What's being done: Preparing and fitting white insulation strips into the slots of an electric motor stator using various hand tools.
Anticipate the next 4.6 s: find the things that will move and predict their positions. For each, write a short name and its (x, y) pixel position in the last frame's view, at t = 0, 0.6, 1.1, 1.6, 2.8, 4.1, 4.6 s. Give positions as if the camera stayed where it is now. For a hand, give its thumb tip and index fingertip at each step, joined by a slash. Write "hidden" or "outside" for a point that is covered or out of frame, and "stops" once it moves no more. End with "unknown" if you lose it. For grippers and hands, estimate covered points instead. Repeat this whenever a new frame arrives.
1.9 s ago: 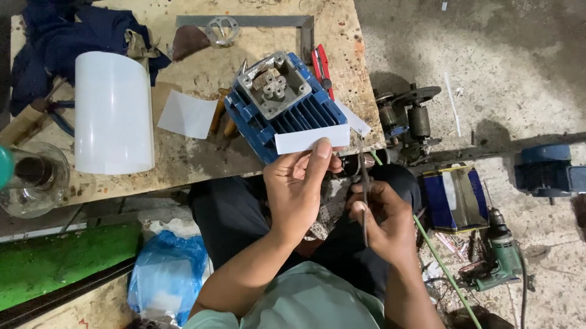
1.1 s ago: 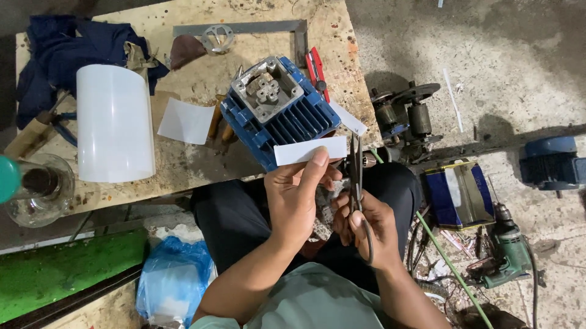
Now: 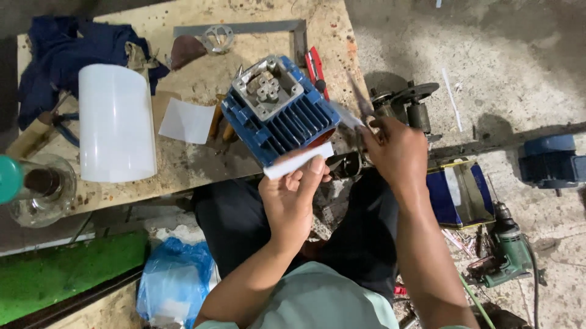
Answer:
narrow white insulation strip: (299, 161) (333, 213) (320, 191) (318, 198) (318, 203) (347, 187) (344, 202)
large metal scissors: (366, 111) (348, 112) stops
left hand: (323, 161)/(318, 152) (340, 199)/(346, 204) (333, 182)/(334, 172) (335, 191)/(331, 179) (345, 199)/(342, 188) (344, 181)/(343, 178) (343, 183)/(349, 185)
right hand: (363, 127)/(375, 130) (361, 187)/(355, 178) (366, 183)/(352, 192) (358, 198)/(346, 196) (350, 201)/(351, 196) (364, 183)/(364, 178) (360, 189)/(355, 195)

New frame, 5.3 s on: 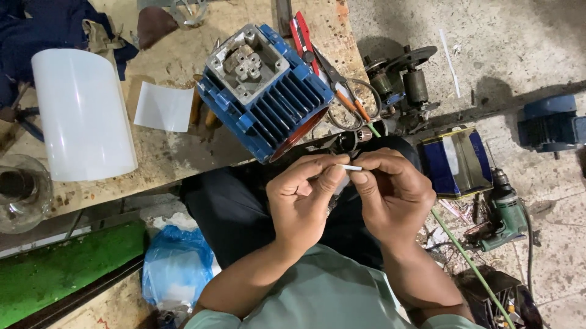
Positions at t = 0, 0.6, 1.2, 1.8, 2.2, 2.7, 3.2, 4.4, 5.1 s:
narrow white insulation strip: (345, 174) (337, 197) (336, 179) (330, 191) (318, 200) (318, 201) (302, 182) (311, 186) (309, 203)
yellow-handled pliers: (201, 103) (201, 103) (201, 103) (201, 103) (201, 103) (201, 103) (201, 103) (150, 67) (318, 158)
left hand: (344, 166)/(344, 161) (342, 172)/(344, 177) (334, 187)/(328, 174) (324, 187)/(325, 177) (318, 183)/(327, 171) (314, 182)/(313, 169) (314, 184)/(308, 166) (129, 111)/(155, 103) (282, 187)/(308, 175)
right hand: (357, 168)/(360, 162) (349, 179)/(348, 186) (341, 185)/(345, 176) (332, 194)/(335, 190) (333, 185)/(336, 179) (336, 186)/(334, 169) (327, 172)/(321, 162) (340, 170)/(339, 167) (335, 192)/(335, 186)

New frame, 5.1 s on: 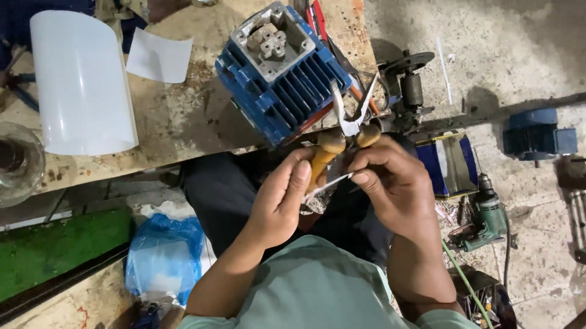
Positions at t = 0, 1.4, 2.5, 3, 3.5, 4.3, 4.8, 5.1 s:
narrow white insulation strip: (328, 186) (334, 173) (322, 176) (314, 163) (313, 163) (316, 161) (310, 160) (311, 155)
yellow-handled pliers: (343, 139) (424, 153) (388, 176) (359, 175) (354, 184) (356, 180) (352, 180) (350, 178)
left hand: (304, 166)/(329, 157) (347, 171)/(343, 156) (343, 166)/(345, 169) (335, 155)/(335, 147) (333, 156)/(332, 145) (339, 160)/(340, 148) (326, 158)/(331, 150) (328, 155)/(332, 146)
right hand: (355, 174)/(354, 169) (384, 168)/(412, 126) (349, 171)/(359, 182) (347, 185)/(339, 189) (338, 193)/(334, 195) (329, 181)/(336, 176) (337, 182)/(331, 179) (336, 183)/(332, 176)

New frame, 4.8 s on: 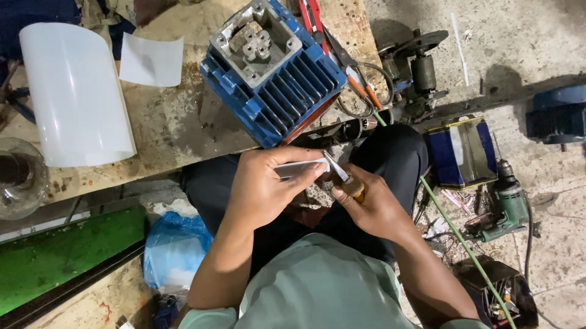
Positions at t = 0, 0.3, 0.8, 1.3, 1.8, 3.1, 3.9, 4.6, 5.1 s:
narrow white insulation strip: (301, 167) (303, 162) (305, 164) (316, 151) (337, 160) stops
yellow-handled pliers: (351, 184) (349, 181) (353, 178) (365, 158) (345, 65) (350, 70) stops
left hand: (319, 164)/(324, 156) (321, 161)/(325, 151) (327, 156)/(324, 146) (319, 153)/(324, 136) (343, 167)/(330, 140) (333, 154)/(323, 132) (336, 152)/(331, 138) (334, 157)/(325, 138) (326, 157)/(322, 142)
right hand: (335, 185)/(330, 180) (335, 184)/(332, 177) (340, 183)/(337, 168) (350, 165)/(353, 146) (340, 94)/(352, 50) (354, 154)/(349, 142) (337, 143)/(340, 132) (345, 150)/(342, 128) (333, 164)/(332, 153)

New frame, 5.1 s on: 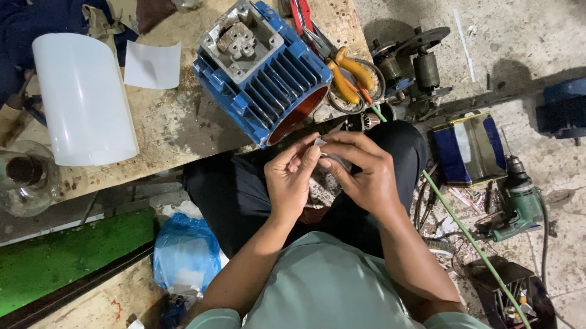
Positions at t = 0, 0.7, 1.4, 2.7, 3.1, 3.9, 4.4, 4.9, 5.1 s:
narrow white insulation strip: (326, 152) (304, 122) hidden hidden hidden (290, 118) hidden hidden hidden
left hand: (316, 151)/(313, 137) (193, 143)/(186, 120) (188, 54)/(178, 39) (197, 63)/(192, 38) (192, 62)/(188, 41) (192, 65)/(185, 43) (183, 66)/(175, 44) (183, 65)/(177, 49) (186, 63)/(181, 51)
right hand: (321, 156)/(319, 146) (297, 127)/(303, 123) (296, 124)/(295, 110) (292, 118)/(293, 112) (293, 132)/(296, 125) (296, 124)/(307, 109) (293, 108)/(298, 111) stops

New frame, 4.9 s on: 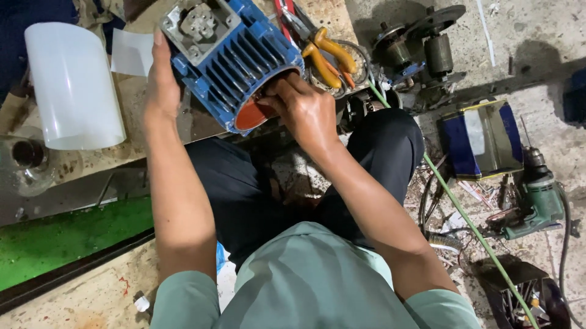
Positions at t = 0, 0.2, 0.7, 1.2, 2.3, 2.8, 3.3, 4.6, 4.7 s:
narrow white insulation strip: hidden hidden hidden hidden hidden hidden hidden (119, 5) (236, 115)
blue finned motor stator: (233, 59) (234, 60) (238, 56) (239, 57) (235, 52) (238, 53) (236, 54) (200, 42) (200, 42)
left hand: (155, 45)/(159, 31) (157, 43)/(163, 33) (159, 41)/(166, 23) (156, 36)/(180, 19) (203, 29)/(204, 33) (157, 3)/(182, 26) (193, 17)/(204, 25) (107, 67)/(137, 60) (200, 148)/(203, 124)
right hand: (264, 94)/(275, 91) (265, 92)/(276, 91) (268, 106)/(266, 93) (268, 107)/(265, 96) (274, 83)/(264, 84) (273, 77)/(281, 75) (275, 80)/(286, 88) (275, 99)/(286, 88) (281, 122)/(297, 85)

